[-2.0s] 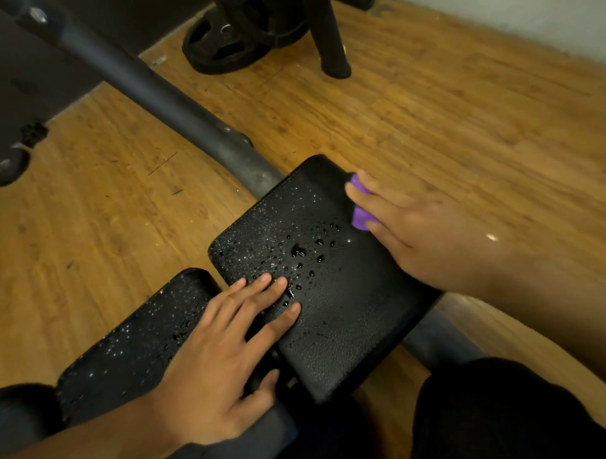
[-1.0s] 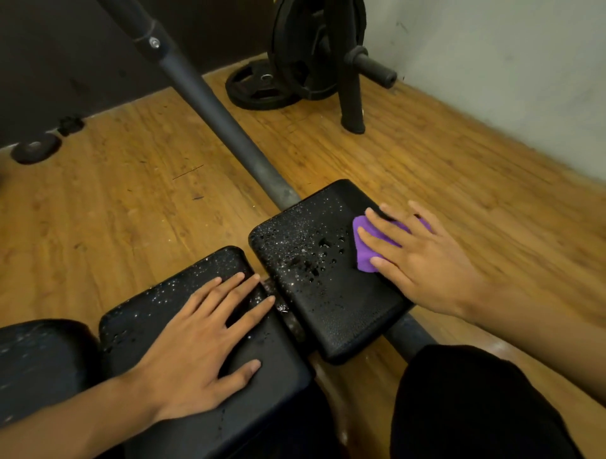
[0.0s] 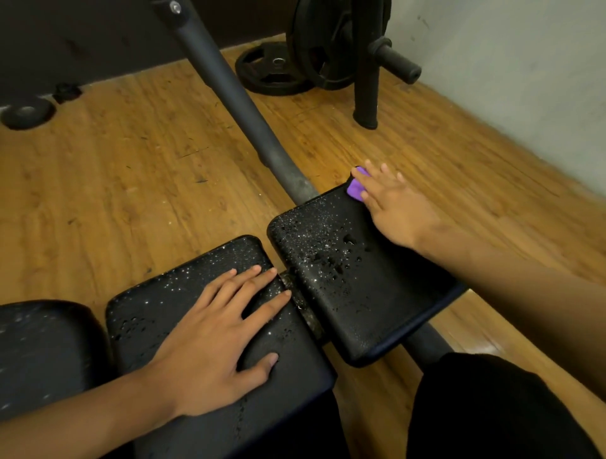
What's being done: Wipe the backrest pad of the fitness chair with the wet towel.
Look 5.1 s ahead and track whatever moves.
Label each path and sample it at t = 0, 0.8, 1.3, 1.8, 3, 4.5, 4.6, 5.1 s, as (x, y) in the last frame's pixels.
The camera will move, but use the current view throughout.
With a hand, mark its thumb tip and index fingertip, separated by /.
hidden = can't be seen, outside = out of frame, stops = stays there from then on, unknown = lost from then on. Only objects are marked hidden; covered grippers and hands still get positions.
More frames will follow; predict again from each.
purple towel: (360, 185) (396, 227) (345, 192) (357, 194) (337, 188) (405, 229) (373, 196) (379, 216)
right hand: (364, 192)/(357, 166) (389, 249)/(384, 205) (342, 187)/(338, 162) (354, 187)/(357, 164) (340, 186)/(336, 163) (389, 249)/(385, 218) (355, 207)/(358, 184) (349, 235)/(356, 203)

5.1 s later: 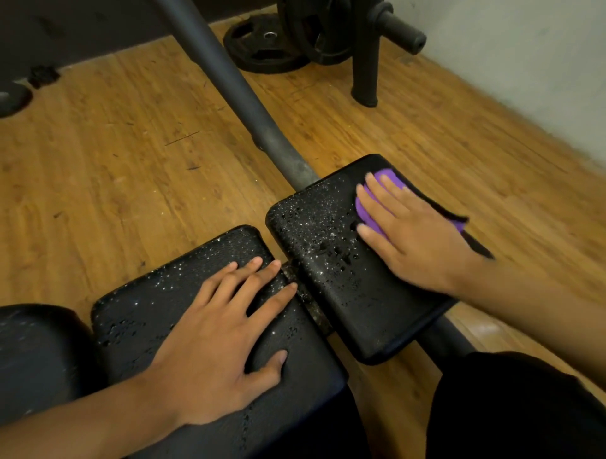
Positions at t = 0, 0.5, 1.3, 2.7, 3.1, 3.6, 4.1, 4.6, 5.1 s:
purple towel: (388, 203) (394, 219) (342, 187) (379, 251) (359, 237) (334, 198) (341, 189) (348, 186) (322, 205)
left hand: (283, 355)/(287, 288) (283, 352)/(287, 287) (279, 352)/(284, 289) (281, 349)/(285, 287) (278, 354)/(282, 291) (281, 350)/(283, 286) (277, 346)/(273, 284) stops
right hand: (358, 225)/(362, 189) (380, 246)/(368, 210) (323, 182)/(317, 156) (364, 272)/(350, 230) (348, 255)/(334, 217) (316, 210)/(307, 182) (334, 173)/(329, 154) (326, 171)/(320, 151) (300, 217)/(297, 185)

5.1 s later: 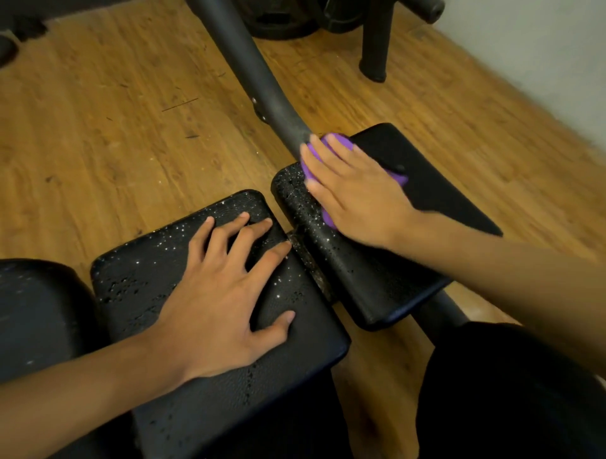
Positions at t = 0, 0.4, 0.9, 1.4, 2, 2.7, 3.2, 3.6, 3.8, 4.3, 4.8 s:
purple towel: (333, 171) (368, 245) (358, 268) (343, 254) (320, 217) (339, 252) (303, 197) (330, 225) (318, 185) (333, 221) (354, 217)
left hand: (291, 316)/(282, 247) (293, 310)/(278, 245) (292, 310)/(270, 245) (286, 311)/(264, 248) (290, 311)/(269, 237) (287, 311)/(267, 239) (286, 308)/(268, 239) (288, 303)/(268, 235) (287, 306)/(265, 241) (288, 302)/(266, 239) (286, 309)/(264, 245)
right hand: (311, 181)/(308, 149) (347, 271)/(333, 219) (342, 295)/(319, 255) (335, 285)/(319, 239) (311, 244)/(308, 198) (335, 293)/(324, 241) (274, 197)/(265, 163) (313, 244)/(312, 195) (267, 188)/(264, 155) (312, 245)/(306, 195) (337, 257)/(337, 206)

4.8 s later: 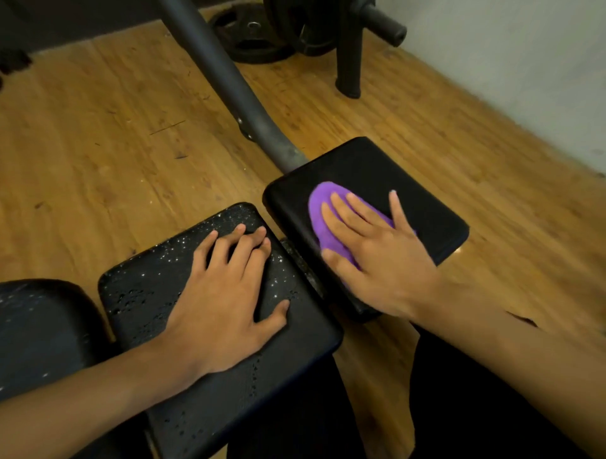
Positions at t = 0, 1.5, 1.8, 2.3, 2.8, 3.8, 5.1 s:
purple towel: (339, 218) (326, 195) (312, 189) (292, 187) (314, 172) hidden (291, 172)
right hand: (327, 252)/(324, 210) (307, 228)/(305, 190) (297, 218)/(276, 195) (255, 182)/(267, 187) (260, 181)/(281, 178) (234, 182)/(252, 200) (261, 158)/(293, 173)

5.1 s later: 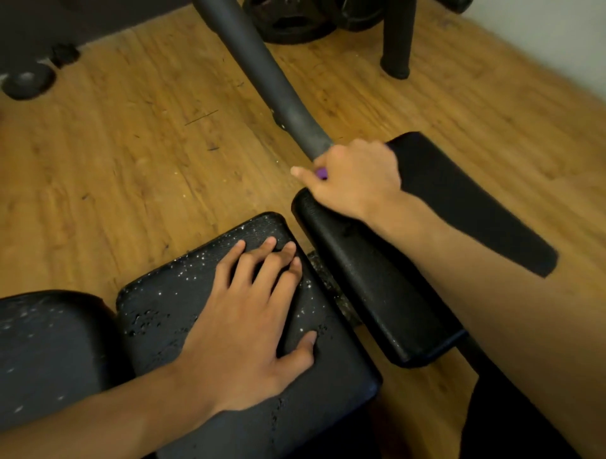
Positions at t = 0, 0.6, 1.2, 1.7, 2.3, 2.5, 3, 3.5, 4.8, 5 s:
purple towel: (324, 174) (354, 163) (378, 137) (372, 151) (331, 173) hidden hidden hidden (300, 166) (385, 140)
right hand: (289, 158)/(326, 175) (327, 154)/(348, 176) (367, 137)/(369, 145) (311, 172)/(307, 176) (311, 158)/(338, 183) (341, 137)/(351, 158) (277, 184)/(281, 190) (275, 183)/(284, 194) (281, 176)/(290, 193) (371, 129)/(371, 151)

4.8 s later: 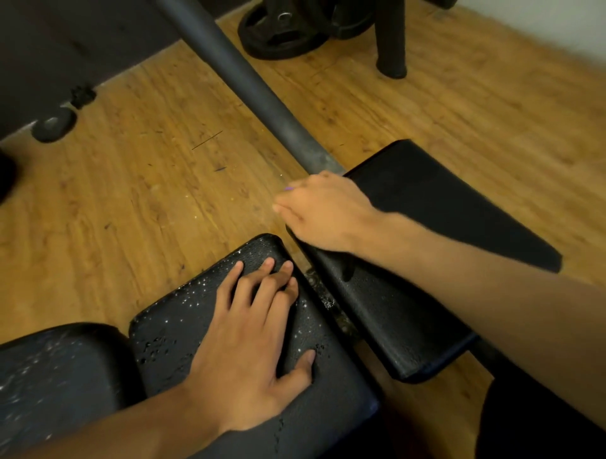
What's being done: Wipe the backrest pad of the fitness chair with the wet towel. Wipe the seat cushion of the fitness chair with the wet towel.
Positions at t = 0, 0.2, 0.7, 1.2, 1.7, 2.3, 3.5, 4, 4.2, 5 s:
purple towel: (290, 189) (374, 153) (374, 143) (337, 180) (411, 353) outside (391, 399) (354, 421) outside outside
left hand: (309, 353)/(290, 287) (310, 351)/(290, 287) (313, 352)/(293, 288) (314, 340)/(290, 285) (313, 335)/(293, 284) (281, 436)/(306, 365) outside/(221, 441) outside/(222, 439) outside/(218, 442) outside/(216, 445)
right hand: (271, 201)/(283, 215) (357, 144)/(362, 164) (361, 159)/(364, 170) (310, 211)/(316, 170) (387, 373)/(397, 334) outside/(354, 445) (379, 408)/(430, 381) (334, 431)/(392, 409) outside outside

